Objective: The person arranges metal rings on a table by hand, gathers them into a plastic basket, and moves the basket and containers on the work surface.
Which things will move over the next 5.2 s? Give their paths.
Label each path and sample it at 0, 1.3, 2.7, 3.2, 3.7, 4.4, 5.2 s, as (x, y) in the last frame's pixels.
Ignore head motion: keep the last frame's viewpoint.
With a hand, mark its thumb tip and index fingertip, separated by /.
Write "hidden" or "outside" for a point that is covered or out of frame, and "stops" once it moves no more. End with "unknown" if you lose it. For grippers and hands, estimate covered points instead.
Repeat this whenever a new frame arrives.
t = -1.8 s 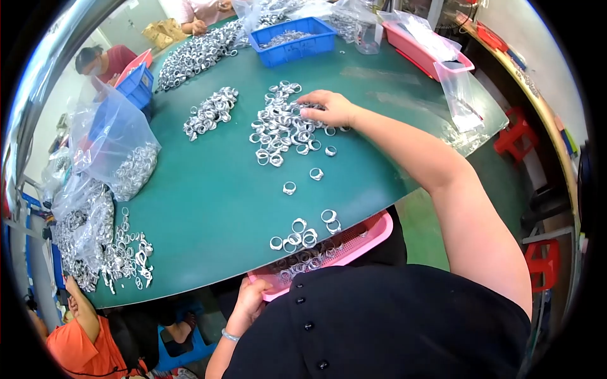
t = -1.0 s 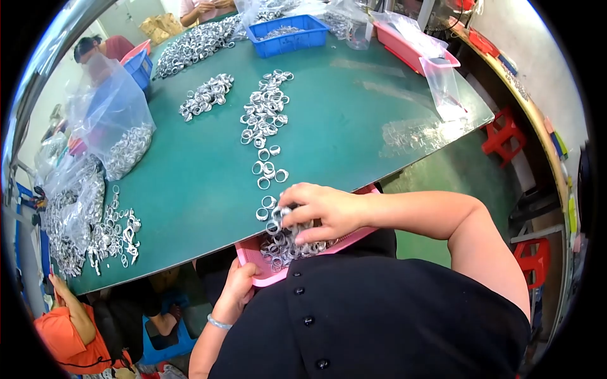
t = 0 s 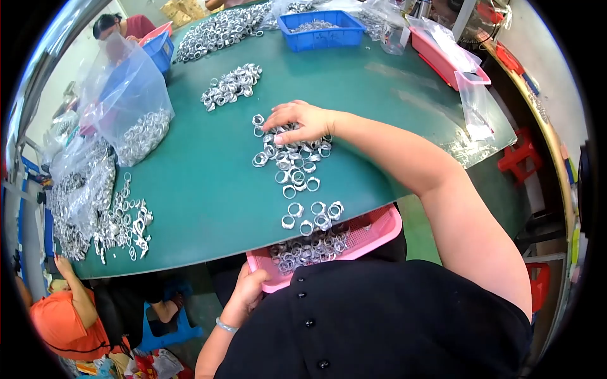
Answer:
pink plastic basket: (327, 246) (320, 251) (485, 200) (416, 91) stops
pile of silver metal rings: (292, 147) (312, 252) (479, 215) (409, 93) stops
small pile of silver metal rings: (231, 86) (231, 86) (231, 86) (231, 86) (232, 90) (250, 125) (249, 133)
left hand: (270, 277)/(275, 258) (266, 294)/(270, 269) (450, 227)/(450, 218) (255, 114)/(255, 108) (222, 79)/(218, 70) (241, 131)/(236, 113) (251, 199)/(251, 179)
right hand: (279, 143)/(264, 130) (255, 219)/(247, 206) (521, 270)/(523, 264) (441, 126)/(438, 108) (226, 75)/(232, 62) (260, 131)/(251, 109) (285, 173)/(265, 143)

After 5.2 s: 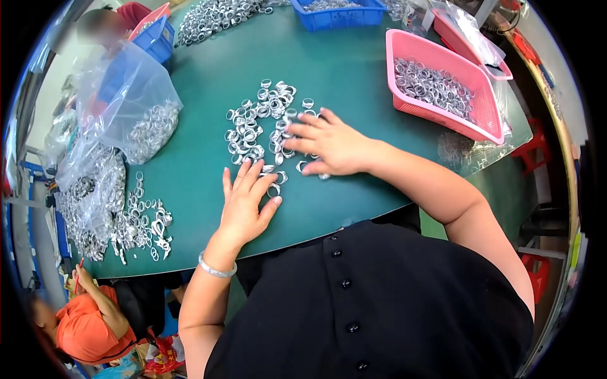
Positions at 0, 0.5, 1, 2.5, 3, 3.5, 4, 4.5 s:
right hand: (309, 172)/(288, 141) (364, 132)/(358, 125) (366, 159)/(367, 150) (352, 136)/(349, 127) (348, 127)/(343, 119) (340, 130)/(329, 123) (338, 151)/(341, 136) (343, 150)/(334, 136)

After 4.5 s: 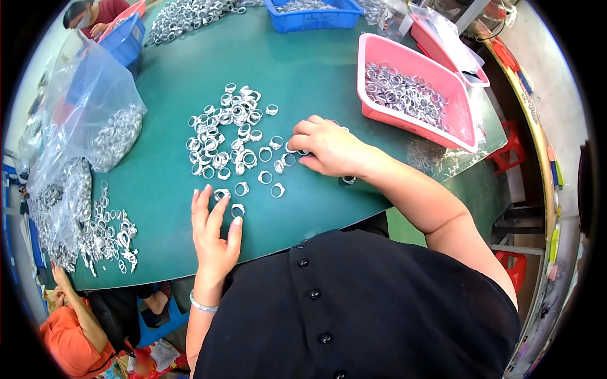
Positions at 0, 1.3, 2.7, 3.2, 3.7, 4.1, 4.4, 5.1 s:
right hand: (307, 160)/(298, 145) (267, 178)/(263, 155) (273, 191)/(273, 185) (295, 185)/(290, 175) (295, 186)/(290, 174) (295, 187)/(291, 174) (291, 180)/(285, 165) (253, 156)/(244, 149)

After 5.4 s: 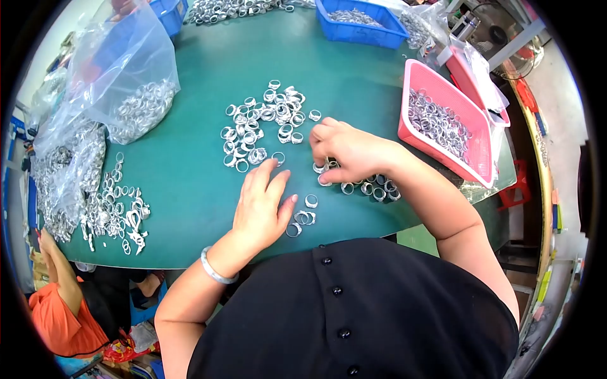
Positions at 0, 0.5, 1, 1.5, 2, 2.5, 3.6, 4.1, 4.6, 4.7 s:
left hand: (292, 199)/(288, 173) (313, 183)/(309, 157) (330, 177)/(327, 158) (327, 179)/(327, 156) (327, 182)/(327, 160) (317, 173)/(316, 153) (326, 183)/(324, 155) (321, 178)/(318, 152) (316, 175)/(314, 153) (314, 174)/(312, 154)
right hand: (322, 169)/(315, 157) (330, 135)/(321, 135) (309, 127)/(302, 112) (323, 133)/(324, 121) (299, 121)/(299, 115) (307, 133)/(300, 121) (285, 116)/(288, 101) (295, 119)/(290, 111) (297, 133)/(290, 122) (293, 137)/(285, 126)

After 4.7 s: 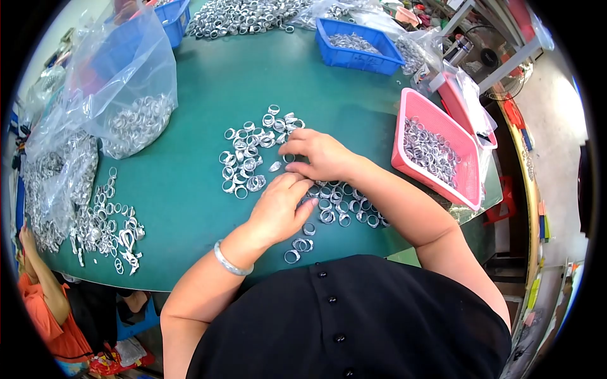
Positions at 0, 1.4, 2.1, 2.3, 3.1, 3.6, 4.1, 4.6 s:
right hand: (293, 166)/(286, 154) (316, 151)/(315, 143) (302, 132)/(300, 121) (302, 133)/(301, 122) (280, 121)/(267, 110) (287, 136)/(269, 120) (278, 142)/(274, 131) (295, 134)/(286, 127)

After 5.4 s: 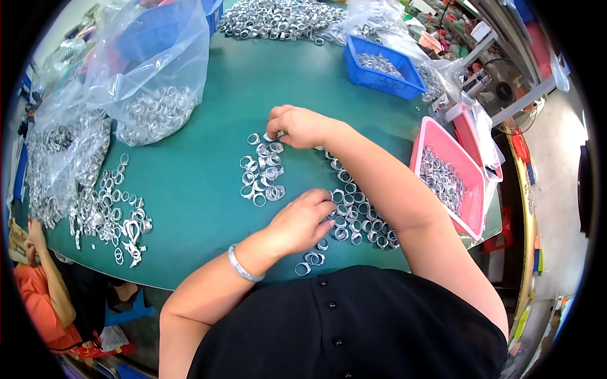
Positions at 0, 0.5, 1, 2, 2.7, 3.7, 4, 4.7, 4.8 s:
right hand: (284, 140)/(271, 138) (310, 148)/(304, 137) (310, 150)/(305, 141) (288, 148)/(274, 136) (310, 152)/(301, 154) (288, 179)/(277, 168) (301, 168)/(285, 162) (301, 185)/(287, 172) (286, 202)/(266, 182)

